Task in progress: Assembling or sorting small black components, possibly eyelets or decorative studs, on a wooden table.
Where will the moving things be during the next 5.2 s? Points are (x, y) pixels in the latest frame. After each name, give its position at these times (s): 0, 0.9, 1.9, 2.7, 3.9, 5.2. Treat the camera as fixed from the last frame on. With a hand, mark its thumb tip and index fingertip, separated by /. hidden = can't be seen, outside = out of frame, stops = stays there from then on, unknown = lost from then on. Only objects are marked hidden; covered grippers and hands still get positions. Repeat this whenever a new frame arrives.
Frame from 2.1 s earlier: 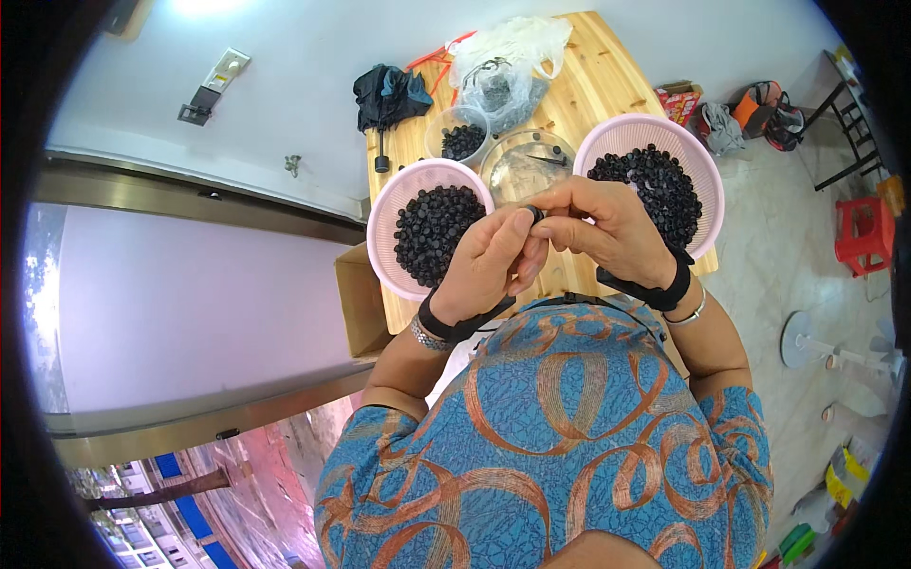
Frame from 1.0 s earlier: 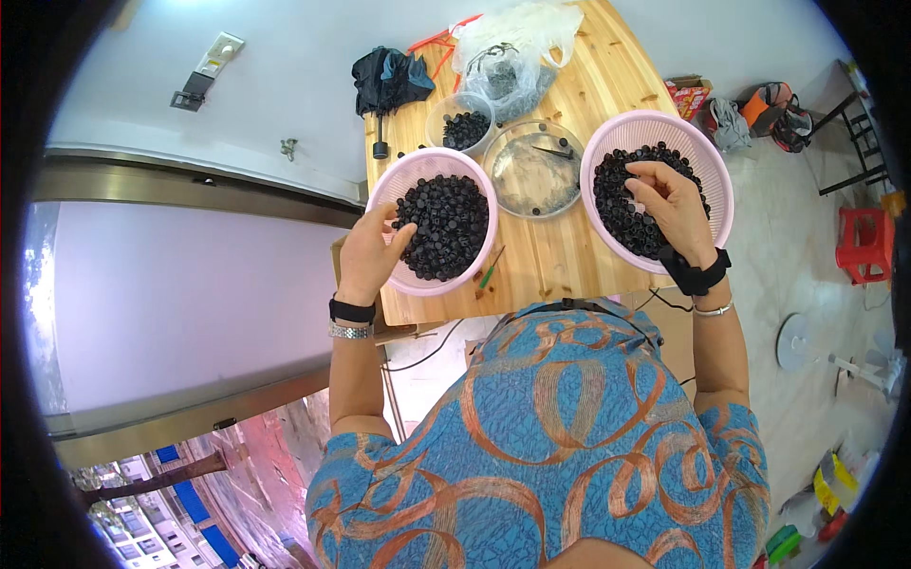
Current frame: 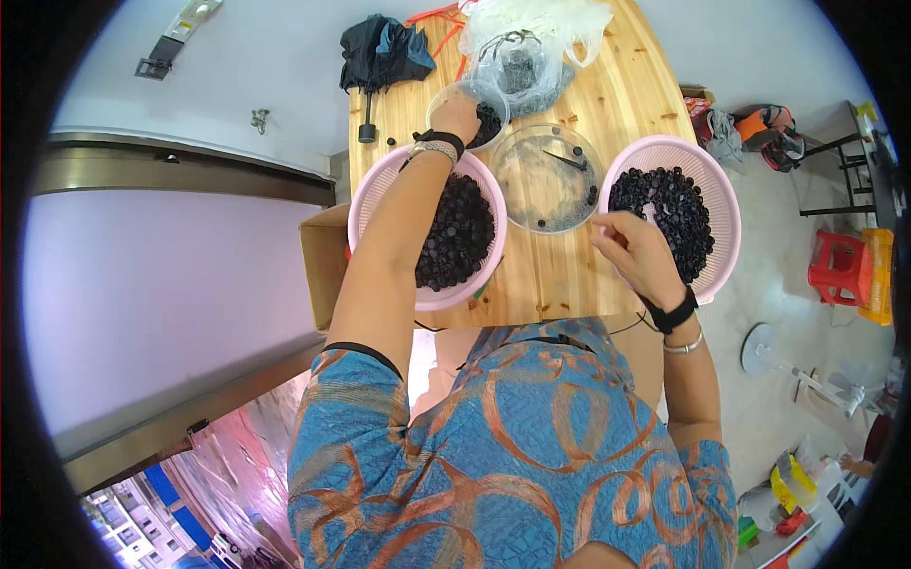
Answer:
small black plastic insert: hidden hidden (551, 190) (613, 247) (605, 251) (664, 239)
left hand: (476, 120)/(468, 115) (427, 168)/(429, 160) (527, 198)/(537, 177) (592, 258)/(603, 230) (591, 261)/(600, 236) (645, 241)/(660, 224)
right hand: (598, 241)/(602, 225) (519, 195)/(519, 194) (608, 196)/(594, 185) (634, 258)/(637, 245) (674, 235)/(675, 231) (670, 267)/(682, 239)

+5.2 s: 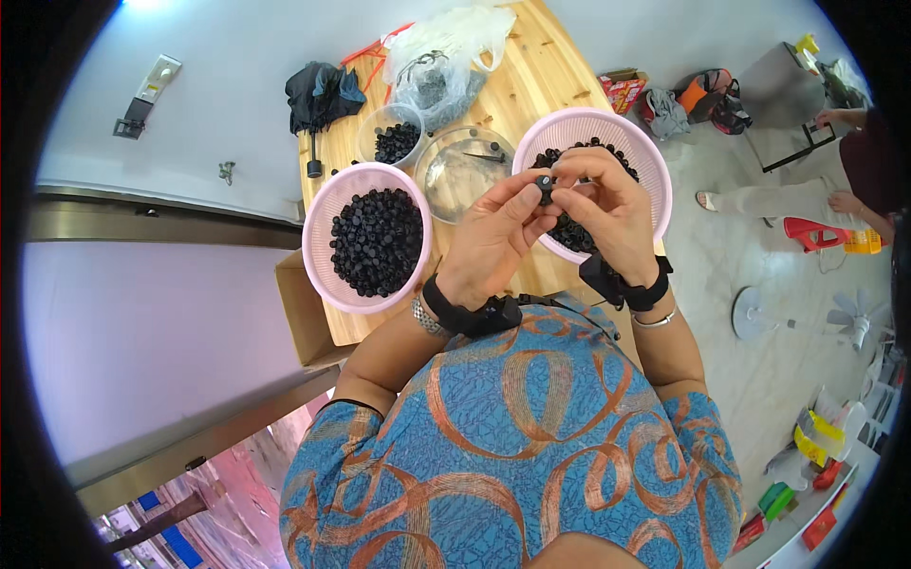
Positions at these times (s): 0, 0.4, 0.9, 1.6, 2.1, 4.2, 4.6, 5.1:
small black plastic insert: (545, 184) (538, 204) (538, 203) (551, 209) (543, 178) (507, 181) hidden hidden
round black plastic cap: (547, 199) hidden hidden hidden (496, 177) (496, 177) (499, 180) (501, 186)
left hand: (523, 189)/(540, 172) (514, 204)/(539, 187) (513, 208)/(529, 191) (515, 213)/(530, 200) (477, 192)/(492, 161) (476, 181)/(495, 163) (476, 186)/(488, 167) (478, 191)/(496, 172)
right hand: (553, 204)/(557, 175) (541, 218)/(538, 184) (545, 215)/(540, 189) (554, 222)/(546, 195) (550, 194)/(548, 167) (522, 197)/(526, 177) (522, 198)/(528, 178) (523, 206)/(532, 186)

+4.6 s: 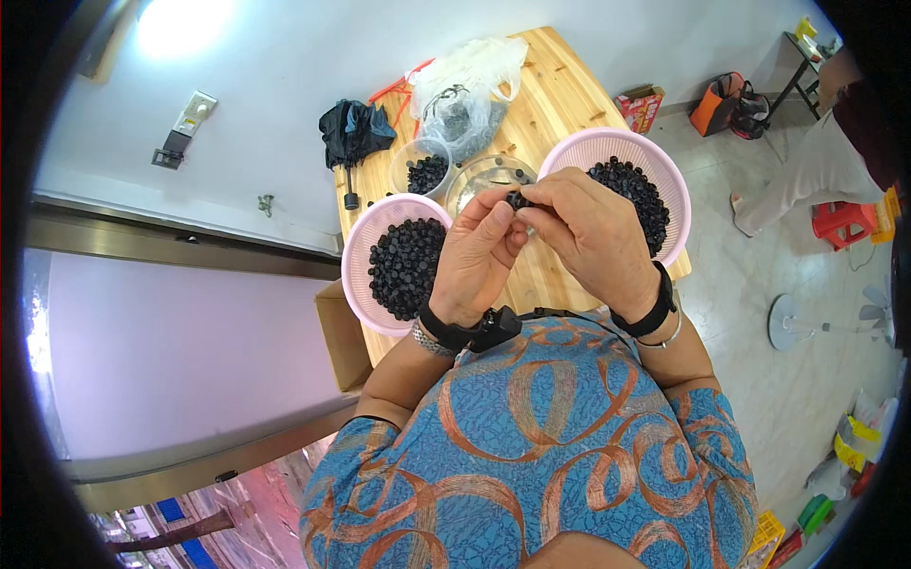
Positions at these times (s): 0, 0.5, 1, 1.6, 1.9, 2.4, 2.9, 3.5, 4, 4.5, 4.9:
round black plastic cap: (515, 201) (518, 206) (516, 208) (521, 207) (526, 214) (530, 217) (540, 219) (545, 223) (552, 236) (556, 233) (551, 224)
left hand: (496, 208)/(506, 190) (498, 212)/(513, 194) (495, 213)/(510, 196) (499, 214)/(515, 193) (505, 219)/(518, 199) (505, 223)/(523, 202) (519, 226)/(532, 205) (530, 232)/(538, 210) (529, 236)/(546, 222) (537, 227)/(563, 231) (531, 212)/(564, 216)
right hand: (536, 214)/(539, 196) (537, 221)/(543, 203) (541, 224)/(539, 201) (546, 221)/(548, 199) (549, 230)/(551, 209) (552, 232)/(556, 212) (563, 236)/(564, 218) (567, 235)/(565, 219) (560, 255)/(555, 219) (560, 253)/(560, 224) (559, 241)/(558, 213)

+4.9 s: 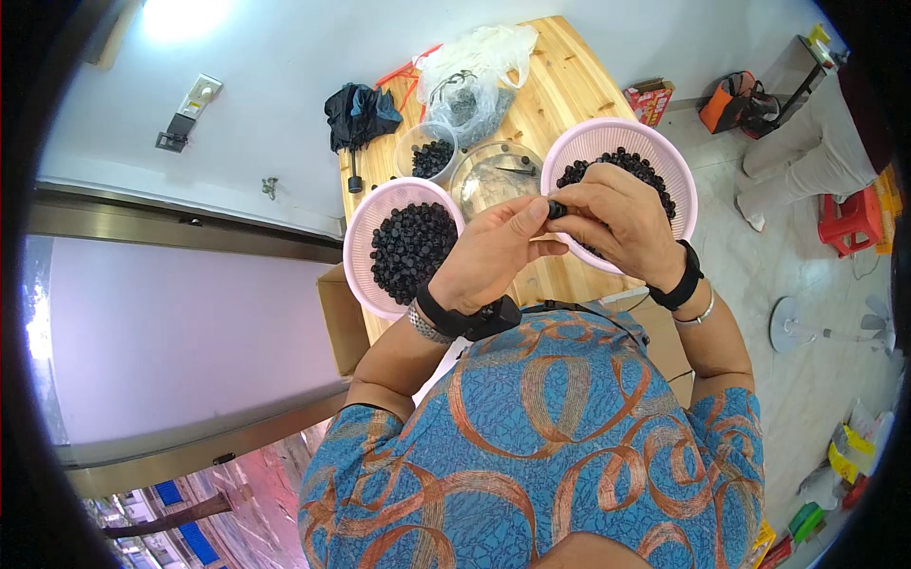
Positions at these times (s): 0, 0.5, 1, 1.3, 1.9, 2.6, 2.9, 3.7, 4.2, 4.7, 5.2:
round black plastic cap: (555, 211) (548, 220) (531, 219) (516, 214) hidden hidden hidden hidden hidden hidden hidden
small black plastic insert: hidden hidden hidden hidden hidden hidden hidden (423, 168) (439, 189) (487, 186) (523, 187)
left hand: (535, 198)/(569, 203) (534, 221)/(568, 221) (516, 224)/(545, 231) (494, 215)/(532, 217) (388, 247)/(389, 226) (432, 154)/(434, 155) (432, 160)/(431, 154) (417, 172)/(419, 165) (433, 200)/(432, 179) (479, 197)/(478, 181) (512, 198)/(513, 176)
right hand: (563, 228)/(563, 200) (554, 241)/(555, 213) (541, 233)/(537, 208) (531, 233)/(523, 200) (531, 208)/(527, 192) (525, 225)/(526, 211) (511, 189)/(513, 183) (494, 190)/(497, 189) (470, 160)/(466, 153) (503, 175)/(505, 159) (537, 194)/(530, 173)

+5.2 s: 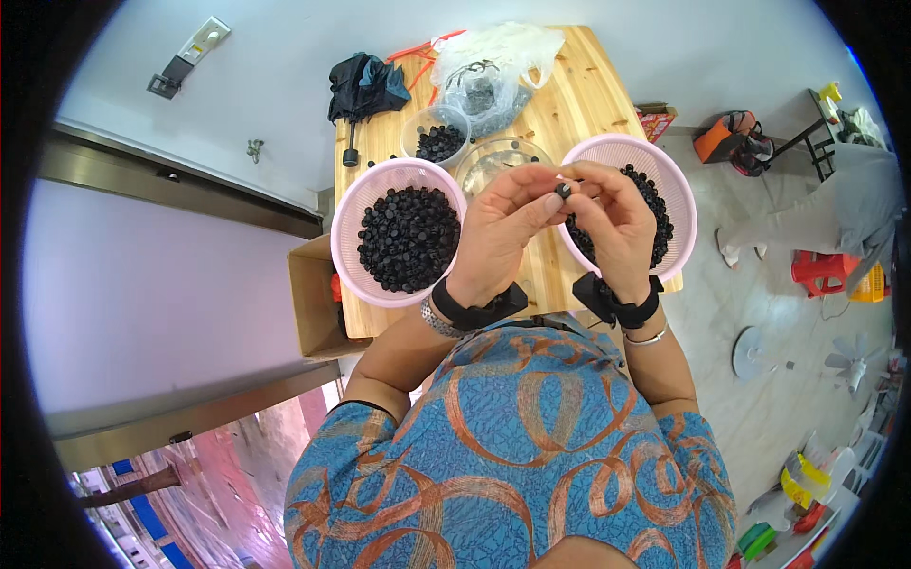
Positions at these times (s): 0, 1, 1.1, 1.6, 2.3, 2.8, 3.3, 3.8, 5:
small black plastic insert: (564, 189) (552, 212) (550, 214) (568, 195) (627, 196) (626, 205) (623, 202) (657, 213) (605, 202)
round black plastic cap: hidden hidden hidden hidden (631, 209) hidden hidden hidden (578, 183)
left hand: (551, 197)/(554, 176) (541, 218)/(547, 202) (536, 221)/(543, 202) (559, 204)/(564, 188) (616, 201)/(627, 186) (615, 212)/(627, 191) (612, 214)/(621, 190) (597, 221)/(599, 198) (557, 186)/(580, 166)
right hand: (577, 198)/(575, 177) (601, 223)/(601, 219) (598, 225)/(597, 222) (609, 194)/(598, 184) (638, 221)/(643, 211) (633, 217)/(626, 201) (631, 216)/(629, 193) (660, 227)/(656, 200) (612, 216)/(620, 193)

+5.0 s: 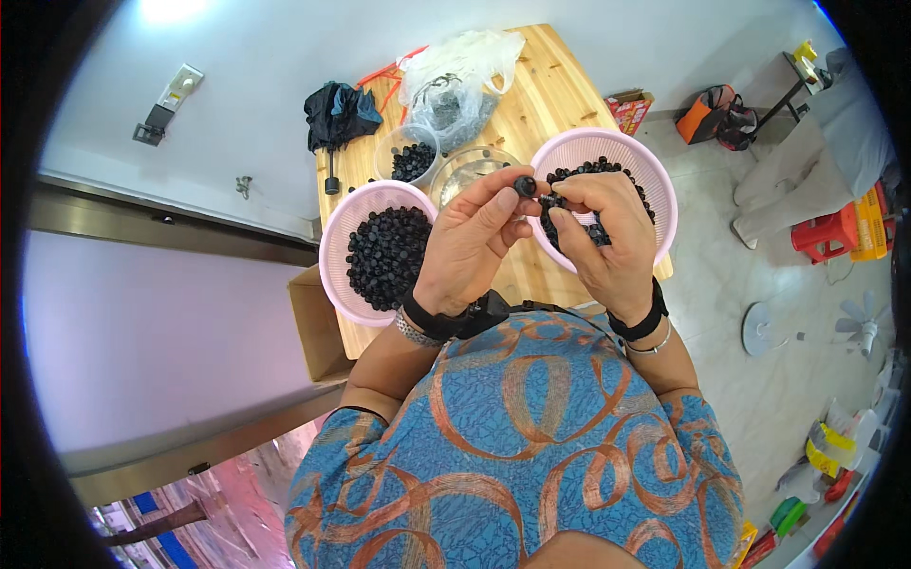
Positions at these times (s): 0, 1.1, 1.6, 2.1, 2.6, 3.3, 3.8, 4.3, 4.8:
round black plastic cap: (525, 186) (526, 193) (533, 196) (537, 198) (538, 207) (554, 243) (548, 245) (528, 244) (518, 238)
left hand: (503, 193)/(526, 169) (505, 192)/(526, 179) (508, 195)/(530, 181) (513, 201)/(531, 186) (517, 218)/(534, 193) (531, 242)/(552, 234) (527, 243)/(548, 241) (508, 240)/(534, 241) (498, 237)/(525, 240)
right hand: (562, 214)/(564, 190) (554, 212)/(558, 188) (553, 214)/(559, 195) (550, 216)/(559, 201) (551, 227)/(565, 209) (560, 268)/(559, 228) (554, 265)/(566, 238) (533, 265)/(543, 236) (527, 258)/(521, 229)

